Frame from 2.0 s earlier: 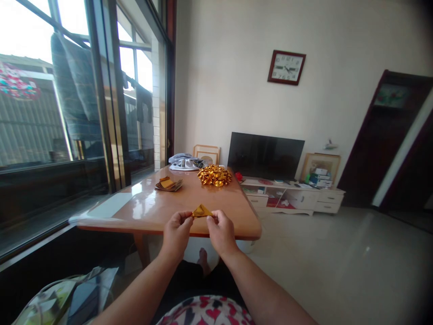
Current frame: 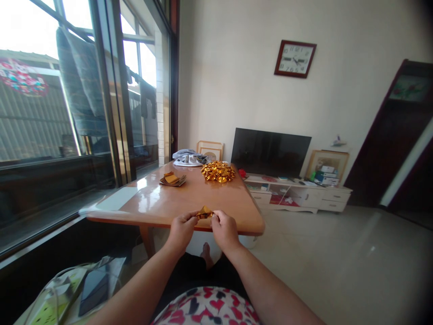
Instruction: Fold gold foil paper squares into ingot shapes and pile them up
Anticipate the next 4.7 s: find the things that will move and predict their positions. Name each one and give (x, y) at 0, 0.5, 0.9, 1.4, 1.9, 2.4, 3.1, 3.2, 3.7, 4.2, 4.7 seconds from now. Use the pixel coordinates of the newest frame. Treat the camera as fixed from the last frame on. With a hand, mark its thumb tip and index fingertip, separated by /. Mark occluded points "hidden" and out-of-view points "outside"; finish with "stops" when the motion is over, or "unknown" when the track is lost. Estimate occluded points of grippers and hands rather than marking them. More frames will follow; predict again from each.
gold foil paper ingot: (204, 213) (205, 214) (204, 215) (204, 217) (203, 218) (203, 218) (200, 220) (199, 221) (200, 232) stops
left hand: (200, 218)/(203, 213) (198, 218)/(201, 211) (199, 219)/(202, 211) (197, 220)/(204, 215) (197, 220)/(202, 214) (197, 221)/(205, 216) (192, 222)/(191, 227) (192, 223)/(189, 228) (192, 233)/(191, 236) stops
right hand: (216, 216)/(210, 217) (215, 217)/(209, 213) (215, 218)/(209, 213) (213, 221)/(207, 217) (212, 221)/(206, 216) (212, 221)/(206, 216) (210, 225)/(207, 213) (211, 226)/(205, 212) (209, 231)/(201, 231) (208, 237)/(202, 239) (210, 236)/(206, 237)

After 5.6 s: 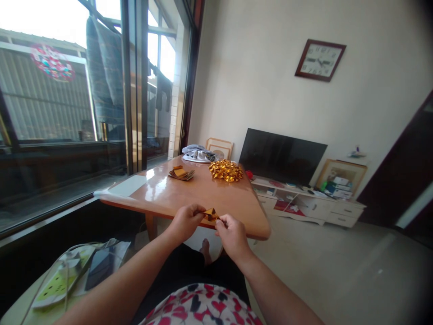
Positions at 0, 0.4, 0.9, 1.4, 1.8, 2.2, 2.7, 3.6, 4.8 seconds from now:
right hand: (219, 222)/(217, 225) (222, 220)/(220, 224) (222, 219)/(220, 224) (222, 218)/(220, 223) (224, 219)/(223, 223) (223, 222)/(221, 226) (220, 224)/(219, 227) (220, 223)/(218, 226) (225, 219)/(222, 217)

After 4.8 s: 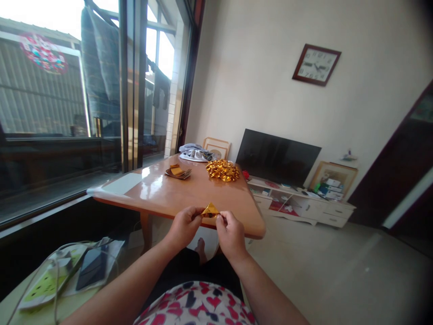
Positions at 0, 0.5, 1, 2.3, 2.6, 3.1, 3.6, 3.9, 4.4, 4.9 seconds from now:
gold foil paper ingot: (210, 210) (210, 214) (212, 199) (215, 176) (210, 174) (207, 172) (209, 174) (210, 175) (205, 173) (203, 175)
left hand: (202, 217)/(208, 210) (201, 219)/(211, 213) (207, 201)/(208, 204) (215, 178)/(216, 178) (210, 177)/(212, 179) (206, 176)/(206, 176) (208, 179)/(208, 178) (207, 177)/(209, 178) (199, 169)/(204, 175) (201, 174)/(204, 173)
right hand: (221, 218)/(218, 216) (219, 219)/(214, 213) (222, 199)/(220, 199) (220, 179)/(219, 181) (215, 175)/(216, 180) (215, 173)/(214, 180) (213, 179)/(213, 178) (215, 179)/(213, 179) (211, 180)/(208, 180) (210, 181)/(206, 180)

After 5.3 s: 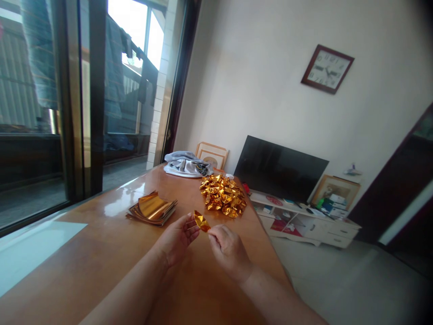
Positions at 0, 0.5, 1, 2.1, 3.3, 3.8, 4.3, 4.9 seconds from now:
gold foil paper ingot: (202, 222) (221, 203) (218, 189) hidden hidden hidden hidden hidden
gold foil sheet with white back: (152, 207) (152, 207) (152, 207) (152, 207) (154, 208) (151, 207) (170, 194) (210, 227)
left hand: (194, 218)/(197, 218) (183, 213)/(184, 215) (177, 209)/(178, 210) (143, 208)/(141, 207) (138, 209)/(137, 209) (139, 209)/(139, 209) unknown
right hand: (214, 237)/(208, 236) (224, 209)/(222, 209) (220, 197)/(218, 198) (202, 209)/(197, 205) (171, 211)/(167, 210) (162, 211)/(161, 214) (184, 190)/(182, 191) (222, 221)/(224, 223)

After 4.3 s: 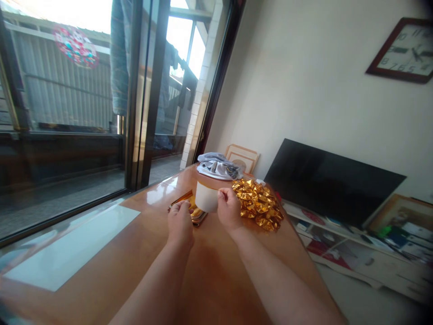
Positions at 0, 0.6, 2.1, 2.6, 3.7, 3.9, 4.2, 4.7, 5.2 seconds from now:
gold foil sheet with white back: (208, 195) (253, 238) (269, 258) (266, 260) stops
right hand: (221, 193)/(218, 193) (260, 232)/(261, 234) (262, 284)/(259, 273) (261, 282)/(259, 280) (266, 275)/(271, 285) (268, 275)/(276, 289) (267, 276)/(279, 290) (265, 274)/(271, 285) (264, 274)/(271, 283)

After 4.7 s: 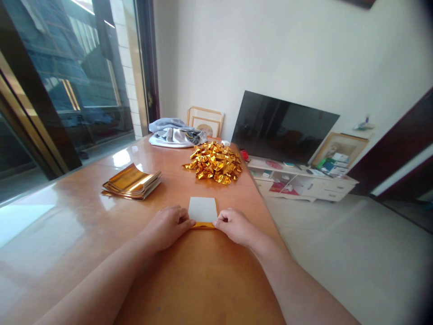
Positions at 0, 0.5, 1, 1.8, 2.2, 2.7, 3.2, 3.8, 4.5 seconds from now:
left hand: (194, 221)/(184, 227) (194, 221)/(184, 226) (194, 222)/(183, 226) (193, 224)/(186, 224) (199, 227)/(202, 230) (202, 232)/(203, 239) (198, 235)/(203, 237) (196, 234)/(200, 239) (183, 231)/(188, 236)
right hand: (216, 223)/(221, 229) (215, 223)/(222, 228) (215, 223)/(222, 228) (214, 225)/(221, 228) (215, 225)/(221, 228) (223, 224)/(226, 224) (219, 241)/(217, 241) (220, 239)/(221, 243) (218, 238)/(220, 241)

